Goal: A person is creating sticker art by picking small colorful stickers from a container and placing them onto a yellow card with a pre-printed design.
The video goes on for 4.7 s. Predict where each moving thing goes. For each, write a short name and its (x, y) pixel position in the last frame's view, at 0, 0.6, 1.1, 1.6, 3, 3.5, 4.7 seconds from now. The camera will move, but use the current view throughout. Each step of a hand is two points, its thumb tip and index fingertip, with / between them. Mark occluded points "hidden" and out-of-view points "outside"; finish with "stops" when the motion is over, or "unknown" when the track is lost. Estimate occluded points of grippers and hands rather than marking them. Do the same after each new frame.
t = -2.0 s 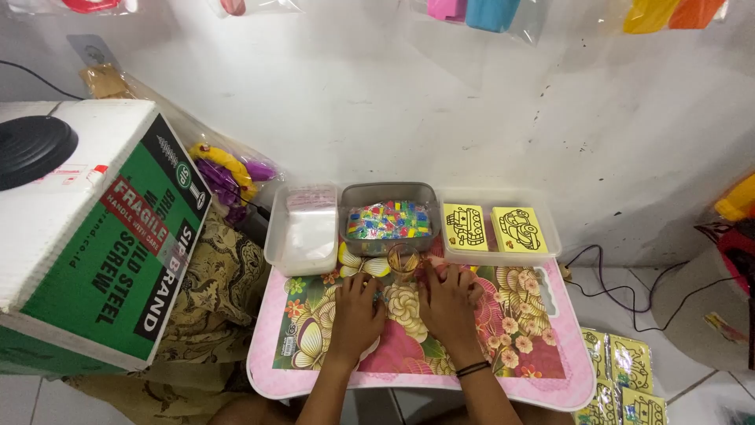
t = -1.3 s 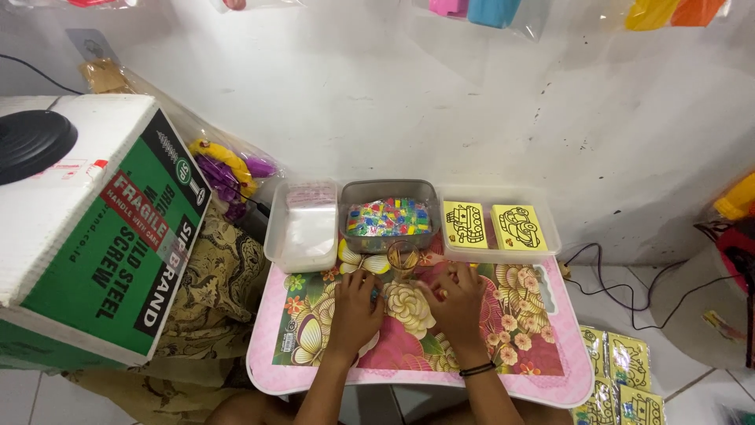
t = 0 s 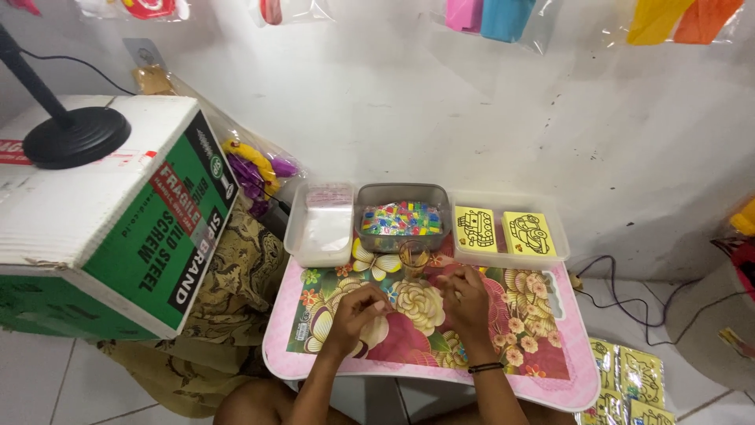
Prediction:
clear plastic sleeve: (327, 226) (327, 226) (327, 226) (320, 217) (384, 198) (430, 296) (414, 288)
left hand: (381, 307)/(386, 310) (327, 231)/(325, 224) (332, 238)/(326, 230) (331, 244)/(324, 250) (371, 239)/(388, 216) (402, 322)/(404, 319) (394, 289)/(389, 295)
right hand: (441, 281)/(439, 287) (449, 280)/(444, 295) (448, 274)/(444, 298) (446, 275)/(443, 297) (454, 272)/(448, 290) (444, 289)/(432, 285) (446, 282)/(442, 281)

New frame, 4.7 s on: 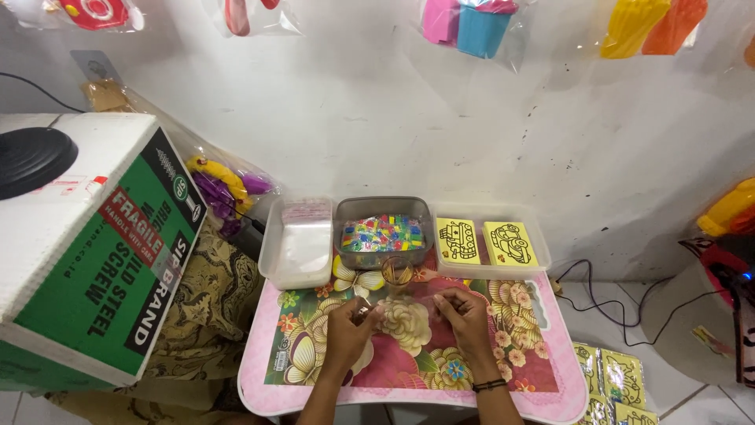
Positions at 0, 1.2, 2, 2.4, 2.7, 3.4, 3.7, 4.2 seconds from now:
clear plastic sleeve: (405, 312) (405, 306) (402, 303) (407, 309) (408, 307) (409, 310) (416, 307) (389, 294)
left hand: (383, 311)/(378, 317) (382, 312)/(375, 321) (385, 318)/(382, 320) (383, 317)/(385, 318) (380, 314)/(382, 314) (377, 316)/(380, 316) (377, 316)/(379, 319) (355, 307)/(359, 305)
right hand: (436, 301)/(433, 300) (444, 297)/(437, 300) (439, 313)/(420, 292) (441, 311)/(421, 292) (454, 302)/(441, 278) (452, 305)/(444, 281) (466, 295)/(466, 282) (496, 248)/(498, 236)

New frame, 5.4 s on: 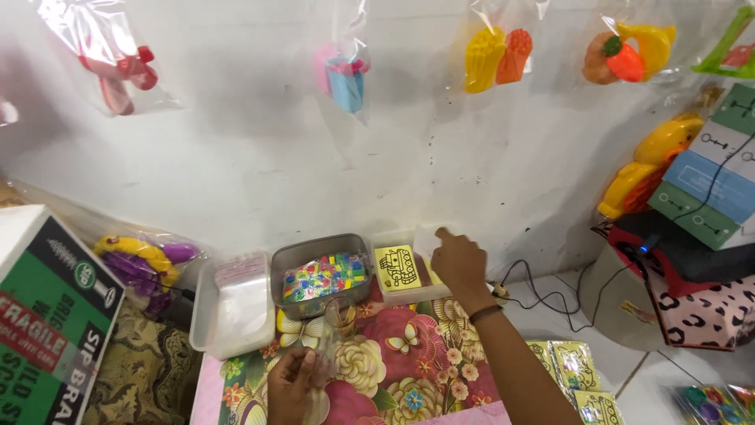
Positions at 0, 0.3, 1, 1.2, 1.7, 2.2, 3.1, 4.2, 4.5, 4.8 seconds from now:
clear plastic sleeve: (328, 342) (331, 338) (338, 341) (341, 344) (342, 342) (346, 344) (355, 355) stops
yellow card with car drawing: (429, 248) (414, 276) (392, 322) (401, 324) (405, 331) (405, 338) (402, 348) stops
left hand: (311, 358)/(316, 357) (312, 356)/(318, 354) (317, 355)/(322, 354) (316, 356)/(323, 355) (317, 357)/(323, 355) (320, 359)/(325, 356) (319, 359)/(327, 362) (319, 358)/(328, 365) (320, 355)/(327, 360) (327, 360)/(326, 365)
right hand: (444, 254)/(441, 235) (439, 273)/(431, 268) (408, 339)/(414, 299) (416, 332)/(427, 297) (423, 332)/(422, 309) (420, 334)/(418, 313) (418, 336)/(413, 321) (423, 331)/(416, 323) stops

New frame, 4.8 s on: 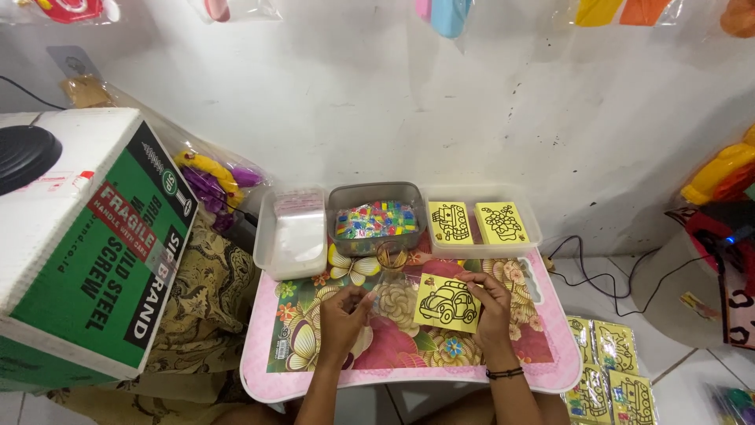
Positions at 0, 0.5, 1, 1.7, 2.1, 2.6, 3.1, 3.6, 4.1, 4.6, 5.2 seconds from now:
yellow card with car drawing: (448, 302) (447, 303) (445, 307) (447, 303) (445, 305) (426, 307) (421, 307) (414, 302) (410, 295) stops
left hand: (374, 297)/(373, 301) (373, 296)/(371, 300) (372, 295)/(368, 296) (371, 296)/(370, 297) (377, 299)/(377, 301) (385, 311)/(387, 307) (386, 316)/(381, 293) (383, 312)/(379, 286) (381, 305)/(373, 281) stops
right hand: (471, 286)/(464, 279) (469, 288)/(462, 280) (465, 290)/(458, 284) (468, 286)/(461, 278) (465, 288)/(459, 281) (451, 292)/(452, 272) (445, 292)/(444, 273) (456, 282)/(451, 276) (448, 282)/(443, 279) (430, 298)/(439, 277) (432, 296)/(433, 286)

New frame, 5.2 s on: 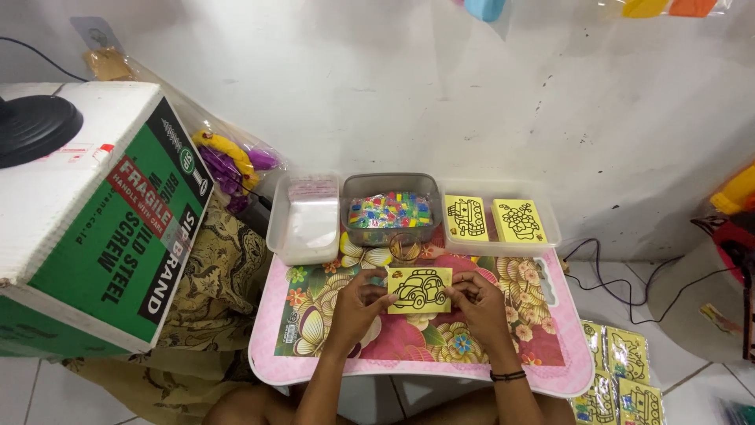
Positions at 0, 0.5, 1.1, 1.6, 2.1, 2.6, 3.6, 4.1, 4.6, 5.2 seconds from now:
yellow card with car drawing: (420, 290) (418, 287) (416, 288) (413, 289) (405, 293) (400, 293) (395, 297) (395, 298) (396, 297) (390, 293)
left hand: (395, 301)/(387, 276) (392, 297)/(388, 287) (388, 295)/(387, 288) (388, 297)/(388, 285) (388, 299)/(386, 285) (386, 295)/(380, 296) (388, 300)/(388, 291) (380, 295)/(387, 290) (381, 292)/(387, 288) (379, 293)/(380, 284)
right hand: (448, 291)/(449, 282) (454, 290)/(451, 277) (445, 294)/(448, 278) (444, 296)/(445, 280) (441, 300)/(438, 283) (445, 298)/(443, 286) (445, 306)/(440, 301) (445, 304)/(440, 300) (446, 305)/(438, 299) (469, 284)/(458, 289)

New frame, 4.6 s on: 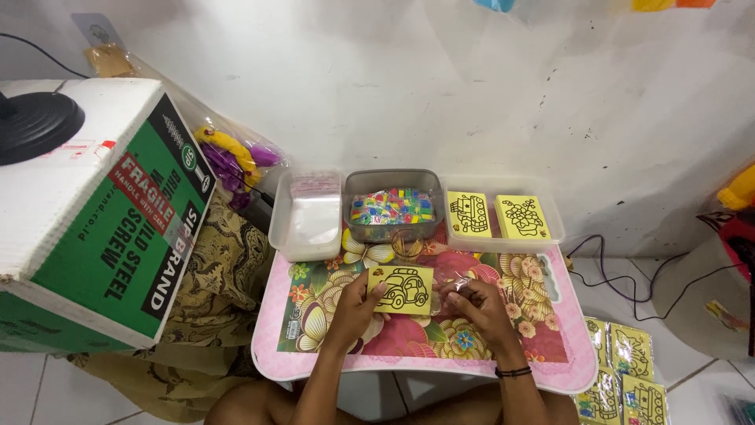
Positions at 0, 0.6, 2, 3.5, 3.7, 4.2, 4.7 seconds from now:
clear plastic sleeve: (414, 290) (415, 286) (364, 261) (381, 275) stops
yellow card with car drawing: (400, 290) (394, 286) (347, 269) (365, 278) stops
left hand: (385, 285)/(392, 281) (383, 287)/(384, 277) (333, 274)/(337, 266) (351, 279)/(353, 269) stops
right hand: (451, 298)/(443, 293) (474, 278)/(462, 282) (413, 263)/(413, 258) (453, 278)/(459, 281) (455, 279)/(458, 278) (455, 280)/(457, 283) (435, 278)/(431, 271)

